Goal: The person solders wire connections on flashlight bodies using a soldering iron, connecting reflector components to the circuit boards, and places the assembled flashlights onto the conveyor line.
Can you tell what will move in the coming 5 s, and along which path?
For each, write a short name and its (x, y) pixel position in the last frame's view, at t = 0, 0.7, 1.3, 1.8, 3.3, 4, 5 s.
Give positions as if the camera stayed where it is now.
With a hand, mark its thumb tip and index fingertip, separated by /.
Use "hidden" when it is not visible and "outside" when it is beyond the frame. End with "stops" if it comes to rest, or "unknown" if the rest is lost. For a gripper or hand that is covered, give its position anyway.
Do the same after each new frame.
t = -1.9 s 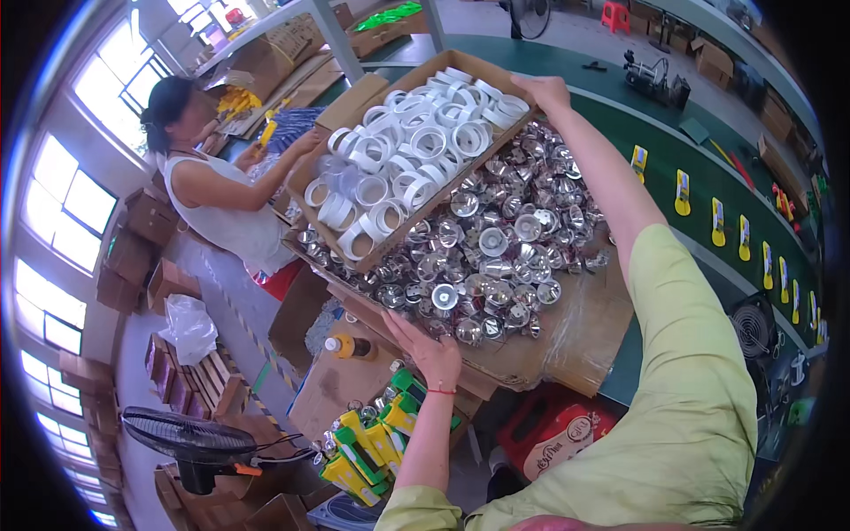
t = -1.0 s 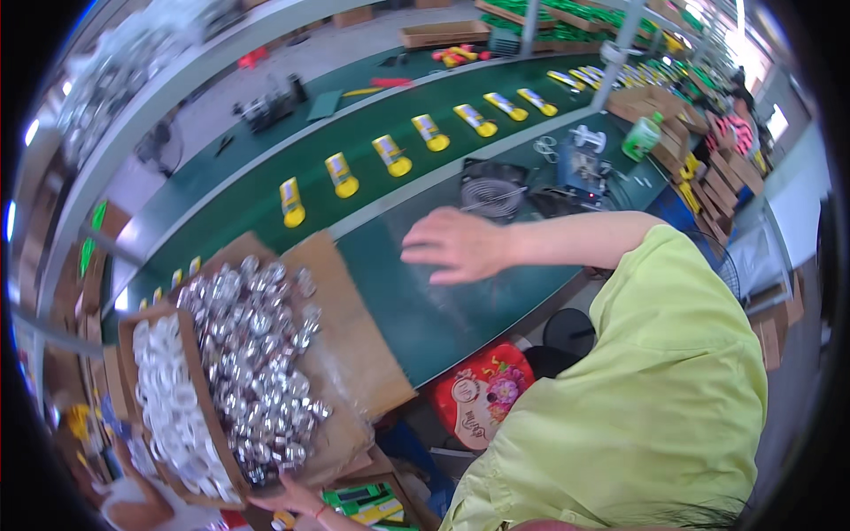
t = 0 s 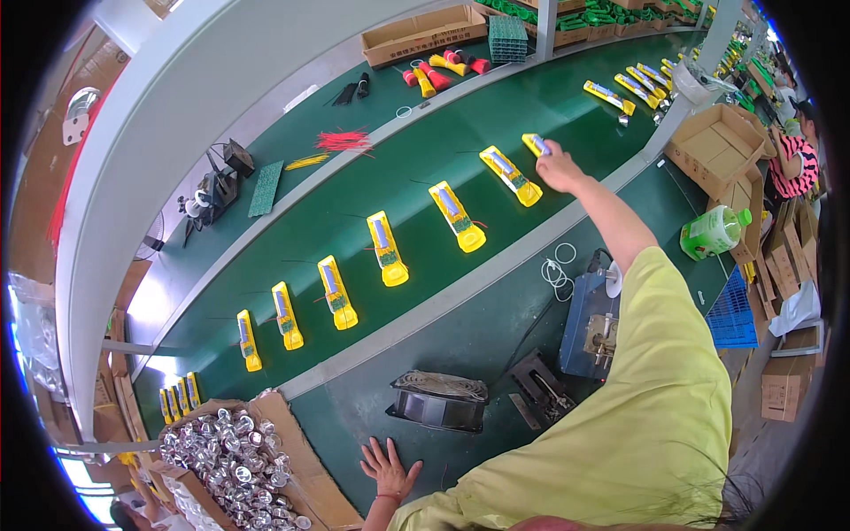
yellow flashlight body: (287, 316) (287, 316) (287, 316) (287, 316) (296, 411) (307, 436) (307, 436)
yellow flashlight body: (336, 292) (336, 292) (336, 292) (336, 292) (308, 420) (351, 462) (349, 448)
yellow flashlight body: (386, 248) (386, 248) (386, 248) (386, 248) (345, 431) (330, 455) (330, 455)
yellow flashlight body: (457, 216) (457, 216) (457, 216) (457, 216) (368, 422) (373, 428) (373, 428)
yellow flashlight body: (510, 175) (315, 340) (286, 423) (279, 441) stops
yellow flashlight body: (542, 151) (346, 317) (304, 423) (286, 444) stops
grey soldering iron: (551, 393) (551, 393) (551, 393) (551, 393) (551, 393) (584, 384) (601, 397)
left hand: (423, 465)/(387, 441) (418, 452)/(387, 423) (291, 435)/(285, 425) (320, 347)/(301, 336) (297, 433)/(293, 429) (351, 473)/(349, 472) (384, 459)/(377, 458)
right hand: (538, 169)/(537, 166) (374, 349)/(367, 317) (301, 456)/(308, 432) (469, 230)/(465, 188) (369, 442)/(369, 422) (570, 371)/(576, 356) (598, 388)/(600, 375)

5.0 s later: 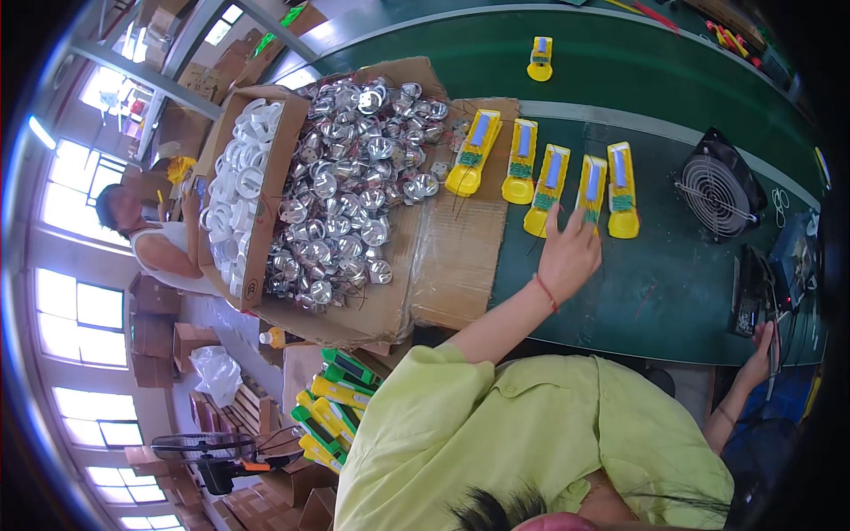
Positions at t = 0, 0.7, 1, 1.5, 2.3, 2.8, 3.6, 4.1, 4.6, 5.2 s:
yellow flashlight body: (590, 192) (589, 213) stops
yellow flashlight body: (547, 190) (547, 190) (547, 190) (547, 190) (547, 190) (547, 190) (547, 190) (547, 190) (547, 190) (603, 134)
grey soldering iron: (773, 332) (675, 271) (629, 260) (618, 255) (626, 254) (631, 258) (621, 250) (619, 248) (657, 239) (698, 265)
silver reflector with wires: hidden (473, 211) (529, 245) (531, 244) (531, 245) (534, 239) (533, 238) (533, 239) (532, 241) (587, 177)
left hand: (597, 245)/(590, 239) (457, 211)/(457, 215) (531, 226)/(527, 227) (538, 229)/(532, 228) (540, 230)/(535, 228) (539, 232)/(534, 225) (536, 222)/(529, 225) (540, 221)/(533, 224) (539, 222)/(529, 225) (569, 157)/(564, 159)
right hand: (769, 327)/(768, 322) (648, 267)/(650, 251) (608, 259)/(609, 248) (593, 250)/(597, 242) (605, 249)/(606, 239) (611, 254)/(613, 240) (598, 245)/(598, 236) (594, 240)/(593, 233) (644, 233)/(644, 220) (684, 256)/(686, 247)

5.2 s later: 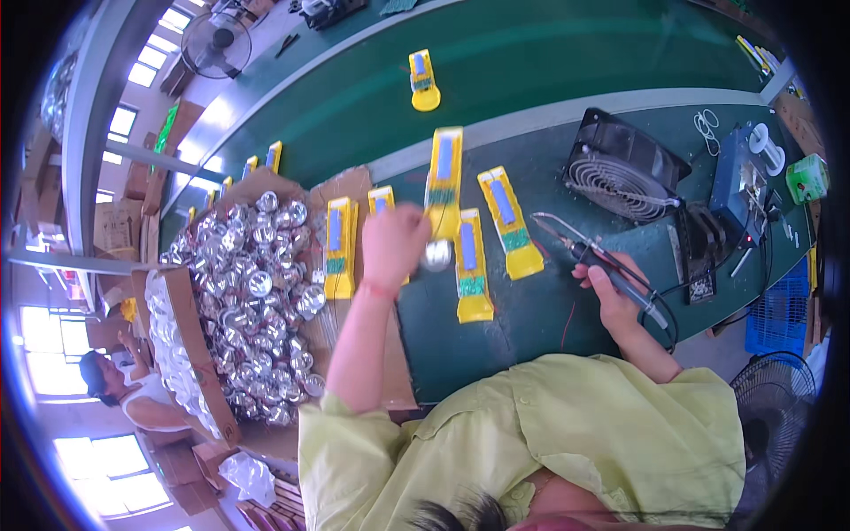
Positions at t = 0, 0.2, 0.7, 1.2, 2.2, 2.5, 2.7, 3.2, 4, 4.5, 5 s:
yellow flashlight body: (422, 80) (413, 79) (407, 185) (432, 300) (432, 300) (432, 300) (431, 293) (430, 302) stops
yellow flashlight body: (444, 183) (480, 78) stops
grey soldering iron: (611, 275) (601, 274) (595, 273) (567, 317) (546, 343) (563, 338) (563, 341) (537, 353) (518, 344) (532, 350) (525, 349)
silver reflector with wires: (436, 255) (473, 130) stops
silver reflector with wires: hidden hidden hidden hidden (350, 313) (325, 347) stops
left hand: (425, 215)/(423, 216) (435, 96)/(422, 103) (395, 220)/(392, 230) (302, 333)/(267, 332) (349, 329)/(344, 340) (381, 347)/(380, 342) (433, 339)/(430, 334) (429, 343)/(430, 340) (435, 333)/(435, 335) stops
right hand: (592, 268)/(593, 253) (582, 270)/(583, 256) (570, 270)/(570, 256) (531, 317)/(532, 298) (523, 343)/(523, 323) (534, 338)/(535, 319) (533, 340)/(534, 320) (512, 353)/(510, 335) (490, 343)/(490, 327) (504, 350)/(504, 331) (499, 351)/(499, 334)

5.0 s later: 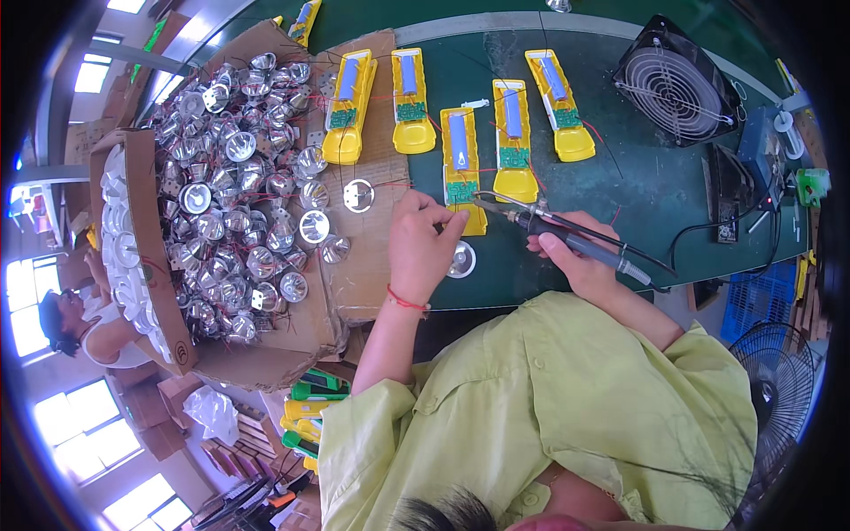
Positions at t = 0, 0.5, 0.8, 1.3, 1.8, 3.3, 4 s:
grey soldering iron: (574, 240) (577, 237) (606, 237) (649, 219) (651, 217) (640, 227) (651, 223)
left hand: (464, 219)/(453, 220) (466, 215)/(456, 215) (464, 213)/(455, 217) (459, 95)/(453, 82) (457, 87)/(455, 86) (425, 116)/(417, 116) (441, 217)/(431, 220)
right hand: (545, 238)/(543, 220) (545, 233)/(543, 216) (577, 230)/(574, 208) (628, 211)/(627, 192) (635, 206)/(633, 190) (616, 209)/(615, 193) (629, 212)/(625, 196)

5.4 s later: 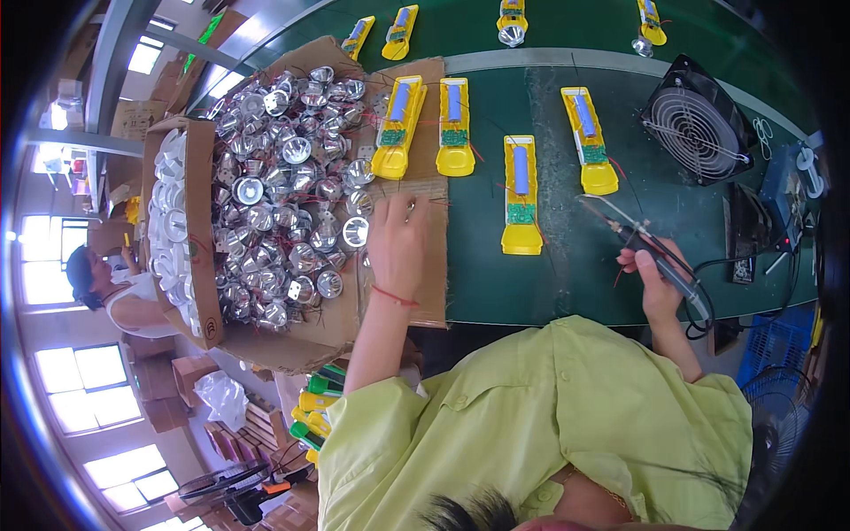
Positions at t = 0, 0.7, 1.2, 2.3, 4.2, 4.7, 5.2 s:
grey soldering iron: (660, 263) (612, 278) (620, 274) (618, 261) (661, 241) (645, 269) (618, 276)
silver reflector with wires: (406, 208) (497, 269) (500, 269) (497, 264) (510, 39) stops
silver reflector with wires: (356, 232) (356, 232) (356, 232) (356, 232) (356, 232) (379, 256) (498, 246)
silver reflector with wires: (373, 252) (373, 252) (373, 252) (373, 252) (373, 252) (406, 243) (506, 279)
left hand: (431, 213)/(428, 200) (506, 235)/(498, 235) (507, 236)/(501, 235) (504, 224)/(500, 229) (381, 262)/(377, 264) (395, 242)/(392, 238) (516, 234)/(508, 235)
right hand: (640, 252)/(641, 234) (583, 269)/(585, 251) (590, 265)/(591, 248) (590, 248)/(587, 234) (656, 234)/(654, 219) (620, 258)/(620, 241) (593, 267)/(594, 251)

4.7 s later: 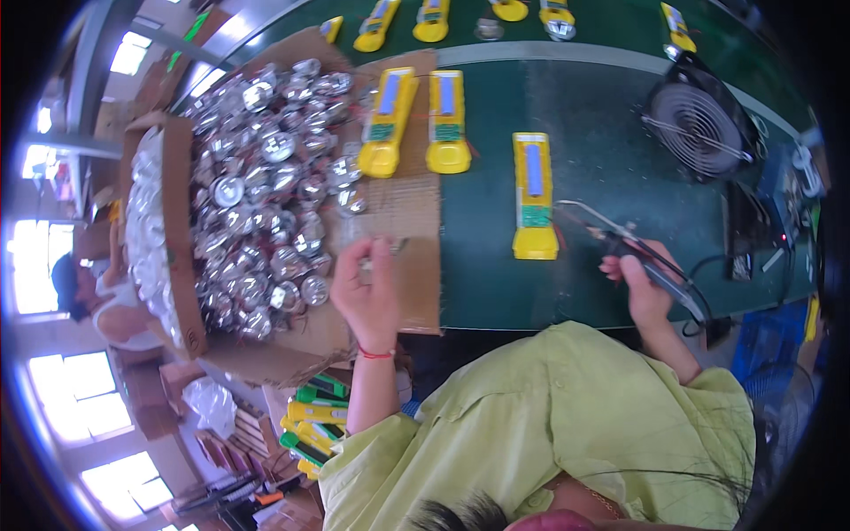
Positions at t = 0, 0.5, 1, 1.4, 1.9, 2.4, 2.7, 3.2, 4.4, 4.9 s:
grey soldering iron: (648, 269) (620, 277) (620, 272) (623, 269) (634, 269) (644, 272) (650, 269) (648, 274) (625, 284) (641, 277)
silver reflector with wires: (367, 263) (495, 248) (498, 246) (500, 245) (502, 242) (511, 243) (511, 243) (500, 251) (400, 243) (400, 243)
silver reflector with wires: (394, 247) (502, 283) (505, 282) (506, 284) (506, 283) (503, 275) (503, 275) (497, 286) (512, 287) (512, 287)
left hand: (383, 247)/(380, 242) (512, 236)/(504, 237) (509, 235)/(504, 237) (511, 234)/(504, 237) (511, 231)/(504, 235) (513, 258)/(504, 224) (452, 286)/(438, 251) (480, 258)/(490, 241) (521, 248)/(513, 245) (521, 244)/(514, 245)
right hand: (622, 258)/(622, 240) (595, 269)/(595, 251) (592, 263)/(590, 250) (597, 262)/(594, 248) (610, 261)/(607, 245) (624, 265)/(621, 248) (630, 258)/(628, 241) (627, 264)/(626, 247) (595, 275)/(597, 261) (618, 268)/(617, 250)

